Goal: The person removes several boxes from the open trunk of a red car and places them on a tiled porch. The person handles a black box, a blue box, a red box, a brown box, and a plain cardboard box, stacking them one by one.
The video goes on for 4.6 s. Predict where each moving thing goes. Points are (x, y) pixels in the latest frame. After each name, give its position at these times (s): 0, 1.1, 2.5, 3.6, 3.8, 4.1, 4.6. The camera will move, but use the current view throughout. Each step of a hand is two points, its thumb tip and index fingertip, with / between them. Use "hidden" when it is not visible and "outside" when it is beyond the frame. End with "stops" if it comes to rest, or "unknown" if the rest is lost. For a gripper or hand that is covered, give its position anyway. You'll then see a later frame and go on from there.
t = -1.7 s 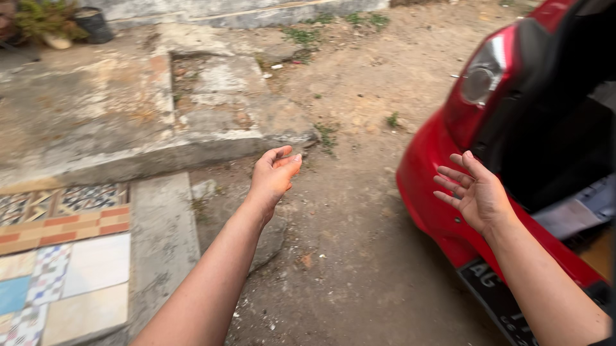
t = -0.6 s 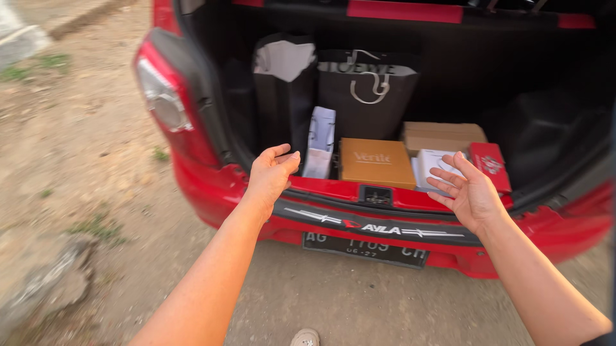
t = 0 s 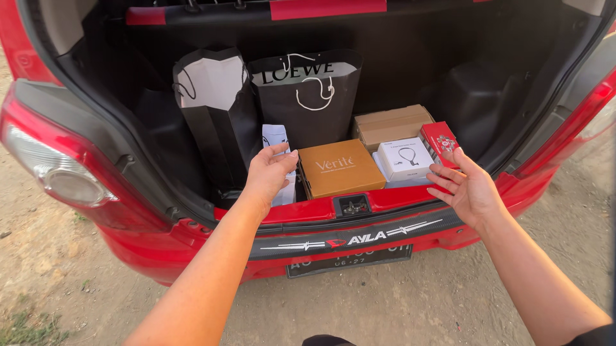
orange-brown Vérité shoe box: (340, 168) (340, 168) (336, 168) (335, 165) (335, 163) (334, 162) (340, 149)
left hand: (296, 153)/(286, 146) (311, 127)/(301, 128) (311, 163)/(297, 172) (316, 158)/(314, 170) (316, 155)/(315, 167) (313, 151)/(314, 163) (314, 137)/(302, 150)
right hand: (460, 149)/(442, 152) (408, 114)/(398, 127) (358, 144)/(354, 155) (354, 143)/(350, 155) (356, 143)/(350, 154) (358, 148)/(352, 155) (368, 136)/(363, 142)

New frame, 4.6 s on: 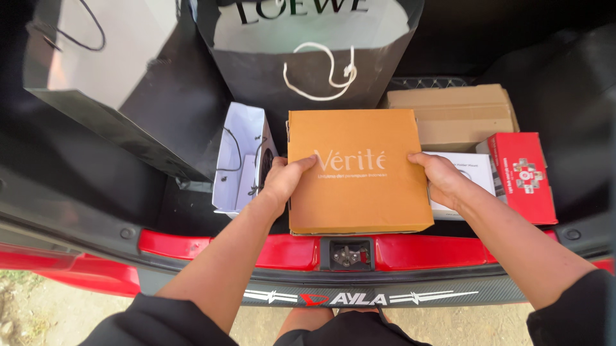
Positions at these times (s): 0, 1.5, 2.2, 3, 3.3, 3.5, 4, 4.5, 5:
orange-brown Vérité shoe box: (358, 171) (436, 140) (442, 97) (312, 154) (155, 253) outside outside outside hidden
left hand: (313, 156)/(295, 163) (256, 106)/(262, 98) (260, 110)/(268, 73) (89, 268)/(160, 189) outside outside unknown
right hand: (411, 156)/(399, 158) outside/(529, 109) outside/(525, 60) (461, 21)/(407, 55) (292, 85)/(268, 113) (141, 174)/(147, 192) outside unknown

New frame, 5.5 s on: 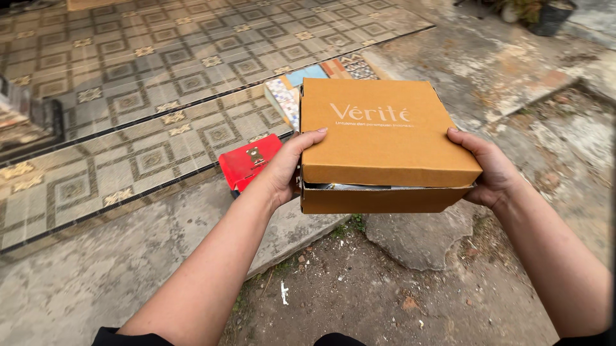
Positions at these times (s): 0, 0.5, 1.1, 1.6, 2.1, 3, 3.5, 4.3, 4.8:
orange-brown Vérité shoe box: (383, 142) (330, 131) (238, 134) (189, 134) (190, 135) (196, 157) (204, 162) (207, 174) (210, 172)
left hand: (321, 130)/(334, 136) (267, 133)/(273, 135) (194, 143)/(202, 140) (166, 147)/(188, 148) (171, 155)/(190, 157) (181, 180)/(175, 179) (192, 186)/(182, 186) (187, 193)/(187, 195) (164, 173)/(162, 174)
right hand: (453, 130)/(434, 137) (392, 107)/(376, 117) (322, 107)/(312, 112) (284, 102)/(281, 113) (278, 112)/(274, 122) (259, 148)/(258, 159) (258, 154)/(259, 166) (263, 161)/(268, 167) (267, 128)/(267, 138)

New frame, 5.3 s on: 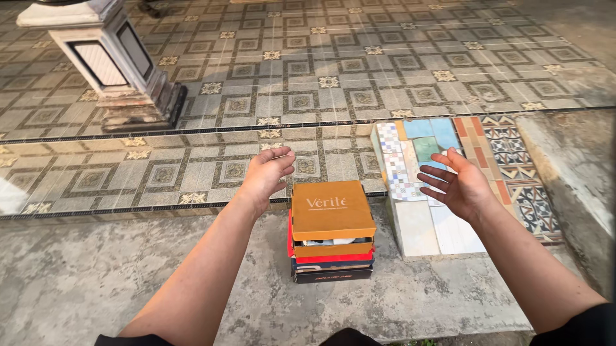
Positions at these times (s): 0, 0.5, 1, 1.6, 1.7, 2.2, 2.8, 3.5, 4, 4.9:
left hand: (292, 155)/(289, 151) (342, 143)/(339, 137) (406, 147)/(406, 143) (499, 170)/(500, 168) (520, 182)/(524, 181) outside unknown
right hand: (452, 149)/(433, 158) (519, 156)/(490, 162) (610, 208)/(570, 208) outside outside unknown

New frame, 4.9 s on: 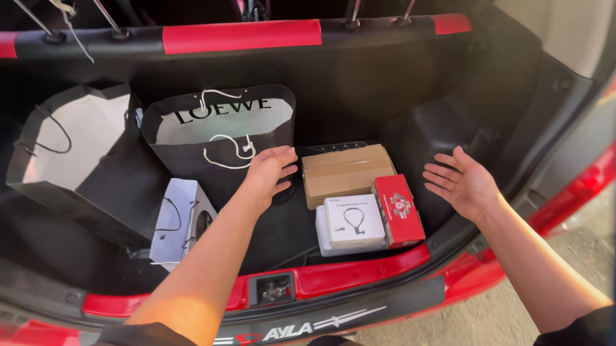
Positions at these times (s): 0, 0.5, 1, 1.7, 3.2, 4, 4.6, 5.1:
plain taped cardboard box: (347, 173) (347, 173) (347, 173) (350, 170) (365, 140) (379, 115) (320, 144) (165, 267)
left hand: (292, 151)/(291, 149) (303, 146)/(299, 148) (313, 158)/(307, 161) (320, 169)/(318, 176) (326, 138)/(316, 142) (315, 120)/(298, 123) (234, 169)/(216, 165) outside
right hand: (460, 148)/(438, 157) (425, 129)/(414, 141) (408, 139)/(404, 150) (388, 155)/(384, 168) (412, 124)/(409, 132) (467, 95)/(435, 102) (407, 100)/(368, 111) (260, 180)/(227, 180)

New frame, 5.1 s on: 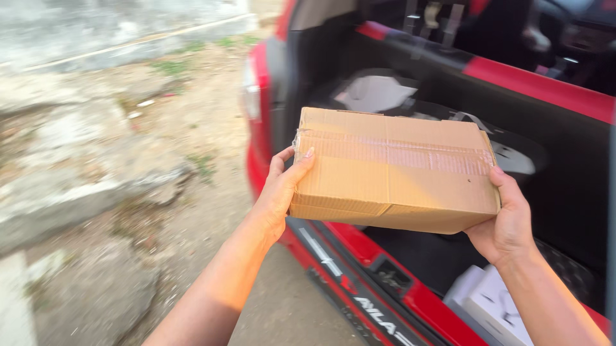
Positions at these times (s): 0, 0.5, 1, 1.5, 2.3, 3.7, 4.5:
plain taped cardboard box: (395, 170) (195, 200) (39, 289) outside outside hidden outside
left hand: (309, 153)/(295, 149) (76, 236)/(84, 225) outside outside unknown
right hand: (496, 169)/(464, 159) (283, 155)/(263, 153) (125, 186)/(105, 199) outside outside outside outside

